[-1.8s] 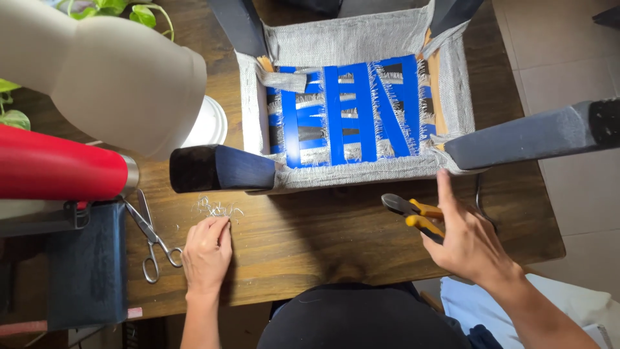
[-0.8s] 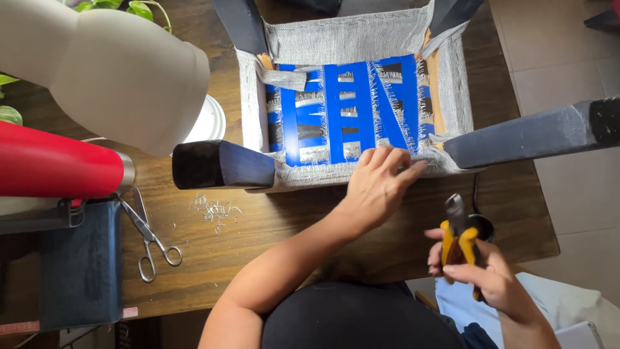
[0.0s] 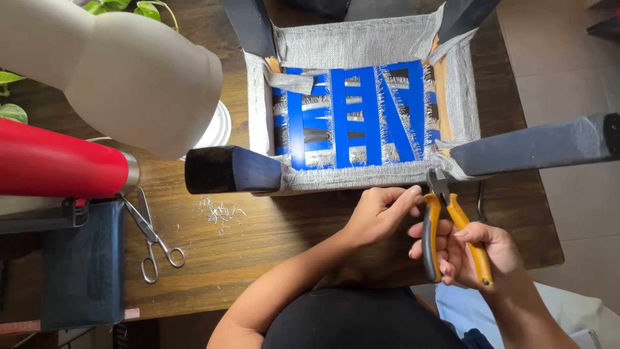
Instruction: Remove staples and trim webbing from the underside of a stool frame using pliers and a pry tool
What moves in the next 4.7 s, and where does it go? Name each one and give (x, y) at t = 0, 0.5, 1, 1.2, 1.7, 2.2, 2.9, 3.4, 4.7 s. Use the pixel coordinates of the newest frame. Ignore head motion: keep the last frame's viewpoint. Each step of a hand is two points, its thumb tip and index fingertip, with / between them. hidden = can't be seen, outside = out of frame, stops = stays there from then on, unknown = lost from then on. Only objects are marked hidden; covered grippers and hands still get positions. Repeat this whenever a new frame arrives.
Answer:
yellow-handled cutting pliers: (444, 208) (439, 205) (435, 201) (434, 202) (435, 202) (430, 256) (396, 235) stops
metal pry tool with coiled handle: (481, 211) (481, 211) (481, 211) (481, 211) (481, 211) (481, 211) (481, 211) (481, 211) (508, 260)
left hand: (417, 188)/(415, 218) (432, 178)/(421, 200) (430, 175)/(428, 195) (428, 175)/(428, 193) (429, 174)/(427, 193) (359, 201)/(356, 179) (354, 183)/(366, 181) (366, 185)/(377, 176) (380, 178)/(386, 157)
right hand: (463, 238)/(413, 234) (452, 226)/(405, 211) (444, 216)/(401, 205) (440, 216)/(398, 205) (445, 220)/(401, 205) (434, 270)/(439, 256) (397, 250)/(417, 228) (391, 253)/(408, 223) (513, 269)/(512, 271)

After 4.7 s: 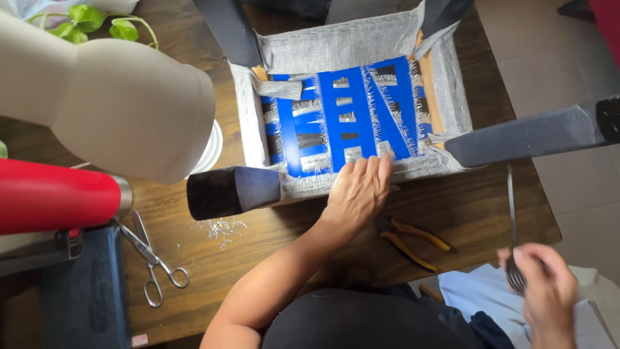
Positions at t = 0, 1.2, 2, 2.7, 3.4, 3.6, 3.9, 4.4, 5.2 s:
metal pry tool with coiled handle: (513, 242) (491, 197) (456, 228) (477, 214) (441, 220) (434, 219) (442, 214) (478, 225) (487, 224)
left hand: (381, 175)/(385, 153) (372, 182)/(406, 160) (371, 186)/(406, 159) (398, 195)/(421, 153) (386, 184)/(420, 156) (386, 184)/(420, 157) (388, 186)/(419, 157) (387, 183)/(427, 152) (388, 183)/(427, 154)
right hand: (519, 251)/(518, 253) (532, 234)/(495, 196) (463, 264)/(458, 231) (497, 258)/(481, 213) (434, 270)/(440, 221) (428, 263)/(434, 221) (442, 257)/(446, 216) (489, 272)/(481, 228) (504, 270)/(492, 226)

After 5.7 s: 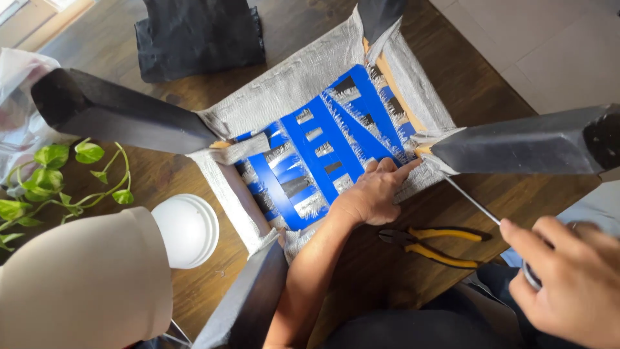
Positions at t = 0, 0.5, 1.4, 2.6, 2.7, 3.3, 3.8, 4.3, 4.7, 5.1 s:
yellow-handled cutting pliers: (418, 240) (418, 240) (418, 240) (418, 240) (418, 240) (418, 240) (442, 271) (435, 223) (440, 232) (460, 211)
metal pry tool with coiled handle: (499, 223) (471, 228) (481, 221) (486, 215) (512, 211) (518, 184) stops
right hand: (522, 269)/(503, 223) (488, 259)/(477, 231) (512, 264)/(487, 225) (508, 238)/(500, 222) (528, 232)/(525, 216) (454, 256)/(460, 209) (429, 291)/(459, 305) (444, 233)/(428, 243) (459, 245)/(457, 264) (454, 251)/(449, 225)

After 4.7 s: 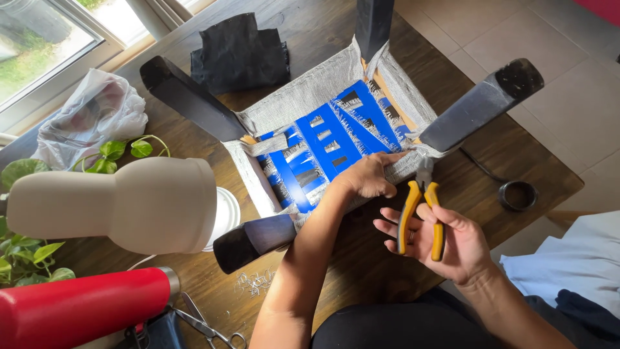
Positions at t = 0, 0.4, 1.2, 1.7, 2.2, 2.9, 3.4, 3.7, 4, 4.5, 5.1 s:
yellow-handled cutting pliers: (421, 199) (445, 197) (423, 197) (418, 194) (430, 195) (442, 189) (442, 189) (446, 189) (441, 180) (417, 190) (404, 189)
left hand: (389, 198)/(412, 155) (388, 196)/(412, 156) (411, 184)/(409, 152) (416, 175)/(411, 154) (392, 194)/(407, 152) (392, 192)/(412, 152) (389, 193)/(413, 149) (390, 193)/(416, 146) (389, 193)/(416, 146) (390, 194)/(416, 148) (400, 164)/(407, 155)
right hand: (437, 207)/(435, 224) (442, 231)/(438, 211) (432, 214)/(448, 204) (425, 193)/(398, 198) (426, 191)/(408, 206) (447, 189)/(422, 211) (448, 192)/(430, 208) (448, 199)/(429, 205) (442, 185)/(425, 200) (419, 190)/(397, 195) (412, 181)/(386, 185)

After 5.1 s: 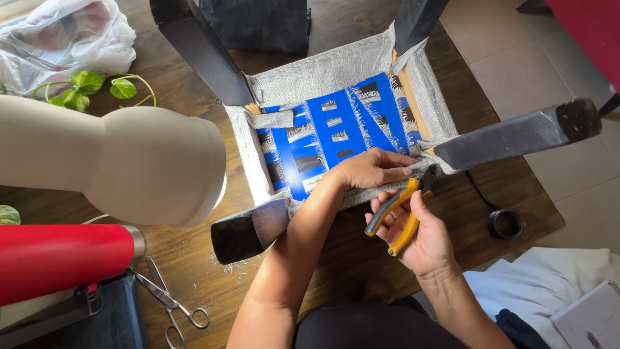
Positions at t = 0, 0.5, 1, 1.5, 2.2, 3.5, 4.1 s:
yellow-handled cutting pliers: (411, 199) (444, 198) (452, 202) (420, 205) (455, 202) (464, 205) (458, 206)
left hand: (412, 172)/(418, 164) (413, 169)/(419, 166) (411, 171)/(419, 166) (415, 171)/(420, 166) (411, 172)/(420, 166) (414, 167)/(437, 160) (412, 169)/(436, 160)
right hand: (420, 192)/(393, 190) (467, 186)/(445, 189) (467, 187)/(428, 190) (436, 197)/(395, 200) (466, 193)/(468, 214) (448, 206)/(453, 224) (438, 206)/(448, 222)

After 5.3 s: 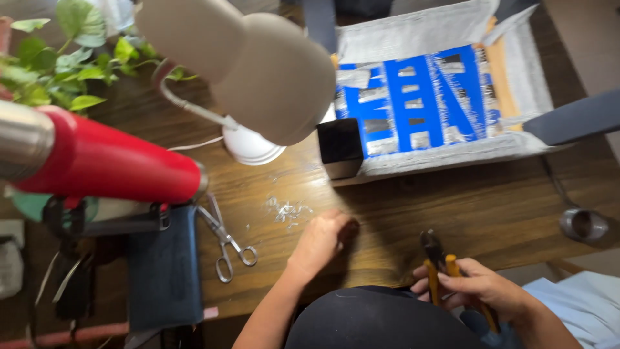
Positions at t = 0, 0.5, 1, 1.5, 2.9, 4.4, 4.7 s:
yellow-handled cutting pliers: (440, 269) (431, 249) (515, 236) outside (481, 199) hidden hidden
grey upholstered stool with blue webbing: (417, 102) (417, 102) (419, 100) (417, 98) (440, 104) (455, 118) (455, 118)
left hand: (328, 238)/(352, 221) (350, 201)/(304, 164) (363, 165)/(345, 167) (362, 158)/(333, 164) (402, 142)/(354, 118) (484, 114)/(468, 110) (453, 36)/(435, 57)
right hand: (438, 277)/(416, 276) (427, 267)/(405, 261) (512, 248)/(484, 242) outside/(617, 72) (480, 222)/(454, 225) unknown

